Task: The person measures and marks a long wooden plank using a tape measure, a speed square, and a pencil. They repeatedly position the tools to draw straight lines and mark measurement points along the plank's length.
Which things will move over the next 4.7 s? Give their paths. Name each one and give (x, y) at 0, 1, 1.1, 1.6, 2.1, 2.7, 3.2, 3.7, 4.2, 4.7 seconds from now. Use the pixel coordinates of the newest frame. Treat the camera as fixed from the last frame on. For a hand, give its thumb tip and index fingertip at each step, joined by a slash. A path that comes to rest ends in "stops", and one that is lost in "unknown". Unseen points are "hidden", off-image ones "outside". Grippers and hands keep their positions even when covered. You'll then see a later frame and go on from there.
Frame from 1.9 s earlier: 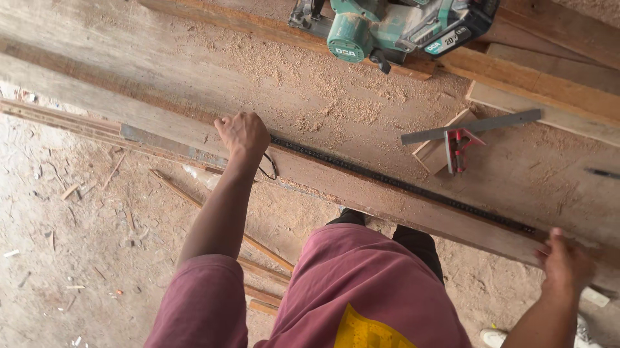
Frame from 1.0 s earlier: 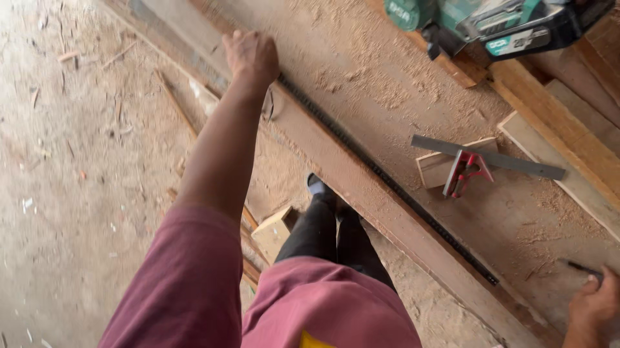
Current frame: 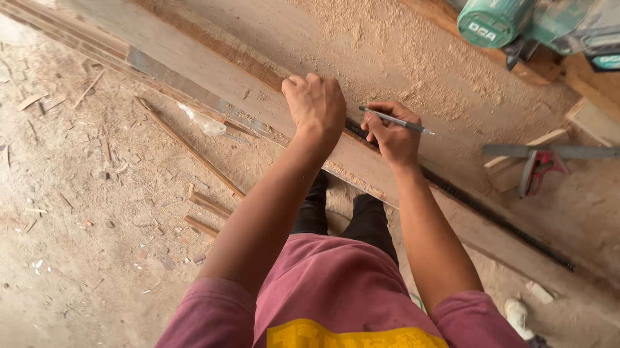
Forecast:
orange tape measure with black blade: (351, 126) (352, 127) (351, 126) (350, 124) (349, 124) (350, 124) (350, 124) (346, 122) (294, 213) (403, 222)
gray pen: (397, 121) (407, 137) (407, 131) (392, 140) (393, 131) (391, 127) (393, 128) (419, 130) (409, 268) (429, 249)
left hand: (328, 94)/(320, 103) (331, 97)/(324, 109) (330, 93)/(325, 104) (331, 95)/(321, 107) (330, 93)/(323, 104) (330, 95)/(323, 105) (331, 96)/(322, 105) (327, 97)/(321, 107) (295, 206)/(288, 200) (393, 221)/(384, 207)
right hand: (368, 115)/(369, 110) (387, 114)/(379, 116) (378, 107)/(370, 116) (366, 121)/(369, 124) (365, 114)/(373, 127) (361, 114)/(372, 128) (363, 114)/(375, 129) (396, 99)/(388, 98) (384, 257)/(391, 242) (417, 230)/(418, 223)

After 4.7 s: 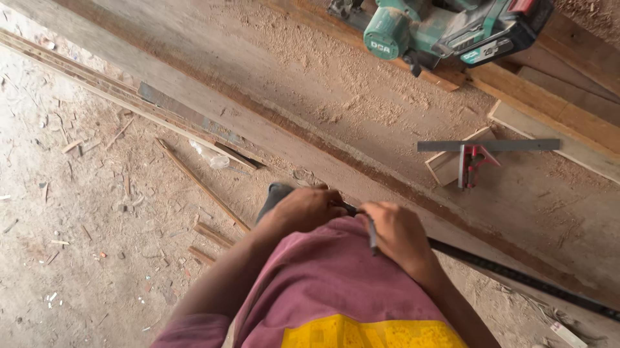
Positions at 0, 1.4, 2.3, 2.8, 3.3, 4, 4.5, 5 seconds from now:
orange tape measure with black blade: (347, 208) (331, 178) (248, 64) stops
gray pen: (372, 233) (431, 196) (474, 205) (293, 245) (288, 221) (306, 197) (310, 185) (316, 185)
red combination square with steel ruler: (473, 153) (473, 153) (487, 165) (279, 181) (248, 159) (270, 153) (284, 132) (286, 133)
left hand: (343, 211)/(339, 202) (351, 183)/(345, 177) (267, 77)/(251, 44) (269, 198)/(276, 157) (237, 173)/(247, 136) (262, 170)/(274, 112) (282, 147)/(301, 115) (284, 147)/(301, 115)
right hand: (361, 215)/(364, 211) (406, 173)/(404, 172) (479, 163)/(489, 169) (292, 209)/(290, 203) (278, 194)/(286, 191) (300, 168)/(299, 170) (308, 164)/(305, 167) (310, 164)/(325, 167)

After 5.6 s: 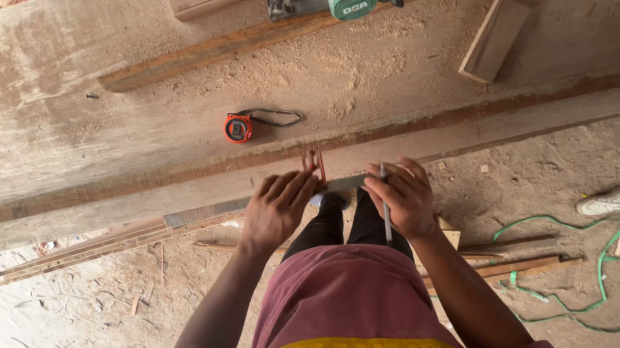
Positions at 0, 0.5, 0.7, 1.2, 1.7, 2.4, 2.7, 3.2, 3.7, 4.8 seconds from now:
gray pen: (386, 203) (387, 227) (379, 208) (368, 168) (366, 173) (377, 170) (378, 171) (376, 167) (371, 169) (371, 133)
red combination square with steel ruler: (323, 180) (325, 182) (329, 178) (339, 168) stops
left hand: (308, 193)/(313, 175) (312, 188)/(315, 190) (320, 177)/(328, 172) (337, 161)/(335, 157) (313, 164)/(325, 128) (313, 156)/(330, 135) stops
right hand: (363, 187)/(371, 178) (359, 212)/(359, 190) (355, 203)/(376, 171) (355, 164)/(351, 146) (355, 168)/(348, 151) (360, 172)/(353, 153) (362, 171)/(355, 154) (357, 172)/(357, 149) (357, 169)/(348, 155) (346, 130)/(349, 127)

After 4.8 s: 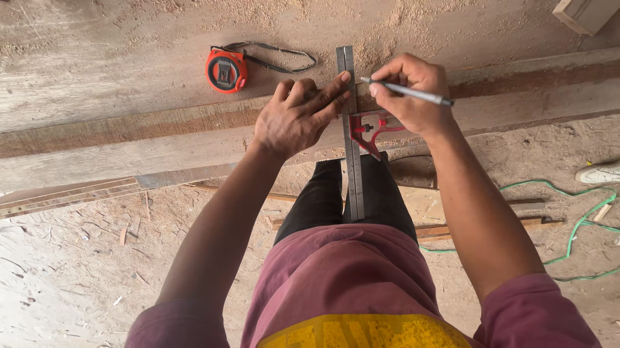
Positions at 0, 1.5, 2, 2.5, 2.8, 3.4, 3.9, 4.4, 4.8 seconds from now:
gray pen: (409, 92) (411, 64) (418, 105) (406, 87) (404, 86) (403, 60) (392, 126) outside outside
red combination square with steel ruler: (357, 130) (356, 127) (355, 127) (357, 127) (356, 127) (355, 128) (359, 131) outside outside
left hand: (331, 114)/(350, 91) (333, 112)/(349, 91) (331, 112)/(348, 89) (335, 113)/(349, 91) (335, 113)/(349, 90) (334, 113)/(348, 91) (335, 111)/(352, 84) (430, 157)/(439, 140) (495, 130)/(509, 71)
right hand: (376, 84)/(380, 80) (367, 70)/(378, 75) (389, 83)/(380, 81) (371, 76)/(383, 87) (371, 77)/(382, 86) (368, 67)/(374, 77) (383, 127)/(380, 120) outside outside

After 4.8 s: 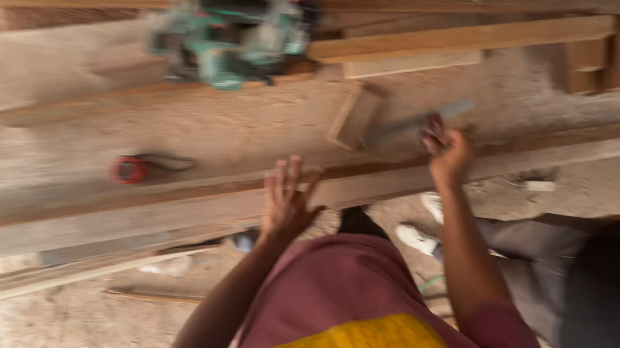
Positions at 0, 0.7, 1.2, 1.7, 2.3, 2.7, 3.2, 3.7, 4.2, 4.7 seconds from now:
gray pen: (441, 151) (532, 150) (507, 164) (495, 157) (499, 155) (473, 158) (506, 156) (464, 158) (460, 155) (527, 146)
red combination square with steel ruler: (430, 127) (432, 102) stops
long wooden plank: (242, 182) (242, 182) (314, 192) (310, 184) (305, 185) (313, 179) (326, 185) (330, 185) (327, 185) (338, 177)
left hand: (323, 209)/(314, 170) (331, 180)/(286, 165) (320, 180)/(272, 170) (324, 179)/(278, 168) (333, 178)/(285, 168) (353, 181)/(333, 162) (451, 169)/(446, 151) (384, 203)/(364, 172) (331, 183)/(301, 154) (279, 192)/(270, 166)
right hand: (421, 132)/(440, 127) (513, 135)/(521, 135) (487, 152)/(506, 144) (475, 149)/(493, 142) (478, 148)/(498, 141) (462, 165)/(466, 148) (488, 165)/(497, 151) (445, 175)/(453, 149) (439, 172)/(449, 147) (506, 158)/(515, 131)

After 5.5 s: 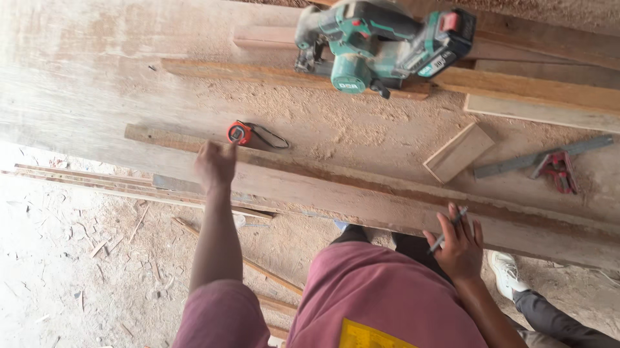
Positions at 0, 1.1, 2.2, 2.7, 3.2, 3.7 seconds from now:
orange tape measure with black blade: (239, 133) (429, 253) (407, 228) (376, 193) (382, 194) (351, 183)
gray pen: (447, 231) (466, 251) outside (568, 244) (569, 244) (571, 240)
long wooden plank: (387, 186) (447, 205) stops
left hand: (238, 146)/(223, 149) (437, 257)/(424, 248) (398, 226)/(387, 227) (374, 191)/(364, 195) (377, 193)/(369, 196) (352, 184)/(336, 185)
right hand: (426, 232)/(442, 213) (444, 255)/(436, 243) (603, 262)/(601, 260) (542, 236)/(546, 236) (549, 235)/(551, 237) (548, 232)/(550, 239)

